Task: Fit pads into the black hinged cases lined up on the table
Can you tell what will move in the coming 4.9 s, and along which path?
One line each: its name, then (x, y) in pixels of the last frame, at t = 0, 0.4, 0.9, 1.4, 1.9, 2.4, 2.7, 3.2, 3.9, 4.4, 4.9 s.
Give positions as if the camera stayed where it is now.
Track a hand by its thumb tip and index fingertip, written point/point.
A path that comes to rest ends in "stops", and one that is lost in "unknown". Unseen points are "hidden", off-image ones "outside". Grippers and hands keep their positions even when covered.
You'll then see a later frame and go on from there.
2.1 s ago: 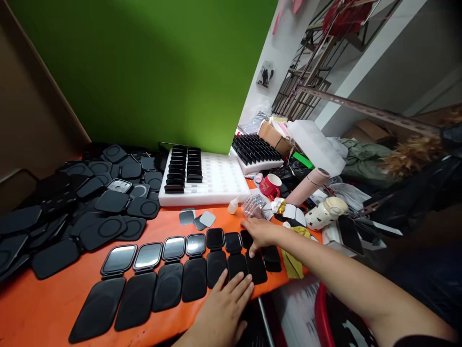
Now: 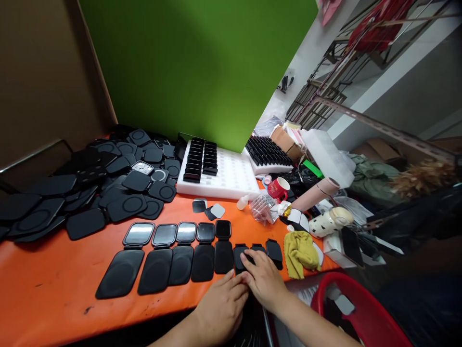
black hinged case: (224, 248) (224, 247) (221, 255) (222, 250) (222, 250) (221, 255) (221, 255) (223, 249) (218, 246) (214, 250) (208, 263)
black hinged case: (241, 256) (238, 268) stops
left hand: (247, 307)/(256, 289) (222, 305)/(235, 279) (221, 306)/(233, 289) (200, 301)/(214, 283) (200, 303)/(212, 288) (211, 305)/(224, 285) (225, 304)/(230, 273) (225, 301)/(230, 272) (224, 299)/(230, 269) (224, 300)/(231, 276) (165, 298)/(178, 277)
right hand: (245, 271)/(241, 256) (221, 241)/(222, 217) (224, 268)/(221, 256) (200, 250)/(204, 222) (199, 276)/(199, 254) (225, 263)/(219, 239) (227, 254)/(219, 242) (228, 217)/(227, 222) (225, 218)/(225, 220) (228, 256)/(224, 245) (179, 249)/(185, 221)

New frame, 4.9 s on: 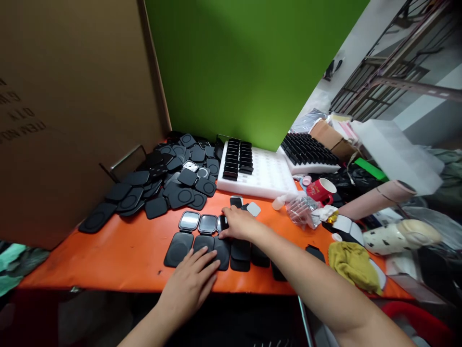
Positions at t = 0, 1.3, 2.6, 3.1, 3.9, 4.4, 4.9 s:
black hinged case: (181, 241) (181, 241) (181, 241) (176, 242) (165, 246) (171, 246) (154, 261)
black hinged case: (204, 239) (204, 239) (192, 246) (195, 250) (195, 250) (191, 257) (207, 234)
left hand: (210, 276)/(221, 261) (196, 276)/(206, 262) (182, 285)/(192, 278) (170, 269)/(177, 252) (153, 271)/(157, 262) (171, 257)/(176, 228) (165, 252)/(157, 251)
right hand: (220, 237)/(224, 214) (212, 267)/(211, 248) (186, 268)/(187, 262) (171, 227)/(186, 208) (146, 263)/(160, 239) (184, 271)/(188, 235) (200, 231)/(206, 228)

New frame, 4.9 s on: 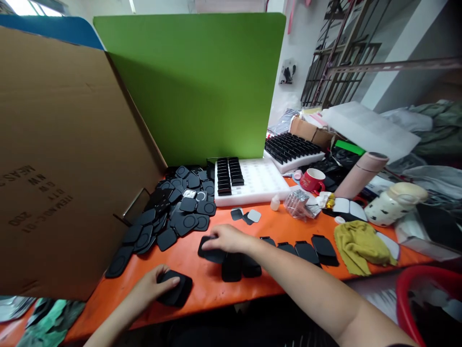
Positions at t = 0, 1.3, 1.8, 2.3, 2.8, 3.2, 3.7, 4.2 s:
black hinged case: (175, 288) (213, 242) (214, 242) (236, 189) stops
black hinged case: (212, 250) (235, 182) stops
black hinged case: (231, 269) (231, 269) (231, 269) (231, 269) (231, 269) (231, 269) (225, 263) (207, 253)
left hand: (181, 276)/(175, 277) (215, 243)/(214, 240) (215, 242)/(216, 236) (215, 242)/(216, 233) (216, 242)/(219, 237) (220, 247)/(221, 236) (226, 275)/(220, 256) (200, 249)/(204, 245)
right hand: (205, 249)/(212, 245) (239, 181)/(239, 183) (235, 192)/(235, 192) (238, 188)/(236, 191) (237, 190)/(238, 192) (235, 211)/(234, 205) (218, 264)/(221, 252) (243, 257)/(240, 242)

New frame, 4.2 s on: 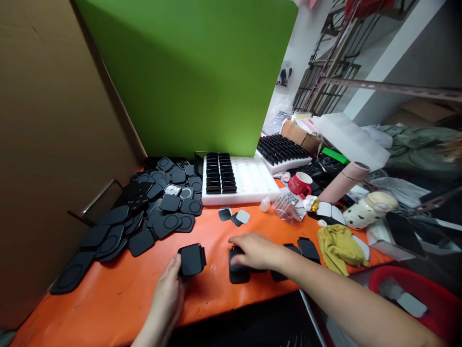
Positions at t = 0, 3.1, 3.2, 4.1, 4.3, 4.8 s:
black hinged case: (238, 265) (234, 160) (233, 158) hidden hidden hidden
black hinged case: hidden hidden hidden (252, 264) (229, 269) (217, 208)
black hinged case: (279, 276) hidden hidden (281, 266) (271, 214) (252, 158)
right hand: (233, 264)/(229, 247) (237, 158)/(235, 159) (237, 155)/(235, 154) (276, 277)/(270, 257) (272, 221)/(270, 216) (251, 154)/(249, 156)

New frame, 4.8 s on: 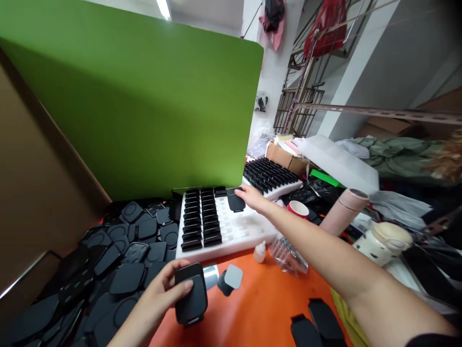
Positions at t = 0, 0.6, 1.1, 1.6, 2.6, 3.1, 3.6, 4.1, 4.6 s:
black hinged case: (191, 293) (216, 191) (223, 197) (223, 200) (226, 202) (226, 202) hidden hidden hidden
black hinged case: (236, 200) (226, 195) hidden hidden hidden hidden hidden hidden hidden
black hinged case: (305, 333) (305, 333) (305, 333) (305, 333) (273, 337) (215, 309) (196, 229) (224, 202) (225, 209)
black hinged case: (326, 323) (326, 323) (326, 323) (326, 323) (340, 336) (269, 224) (224, 205) hidden hidden
left hand: (194, 280)/(190, 266) (215, 191)/(215, 186) (222, 195)/(224, 189) (220, 203)/(225, 198) outside/(279, 341) (229, 300)/(221, 297) (198, 220)/(194, 215) (224, 199)/(225, 197) (223, 207)/(226, 205)
right hand: (235, 191)/(234, 193) (223, 197)/(221, 197) (226, 192)/(222, 193) (228, 200)/(225, 198) (340, 345)/(338, 325) (271, 215)/(266, 221) (226, 201)/(224, 201) (233, 201)/(225, 197) (229, 207)/(226, 208)

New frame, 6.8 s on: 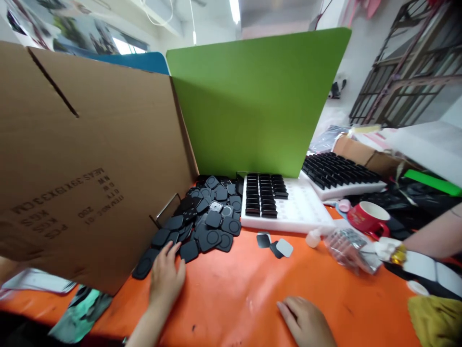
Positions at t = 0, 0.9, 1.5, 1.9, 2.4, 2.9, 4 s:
black hinged case with ring: hidden (182, 269) (252, 283) (252, 280) (263, 279) (284, 295) outside
black hinged case with white ring: hidden hidden (247, 319) (247, 315) (248, 300) (250, 296) (246, 298)
left hand: (183, 262)/(183, 246) (170, 303)/(176, 279) (233, 330)/(250, 306) (246, 314)/(240, 276) (250, 317)/(246, 280) (235, 311)/(236, 288) (257, 325)/(279, 330)
right hand: (283, 305)/(289, 321) (285, 304)/(288, 319) (268, 277)/(265, 268) (268, 274)/(264, 271) (270, 265)/(272, 271) (302, 286)/(295, 280) outside

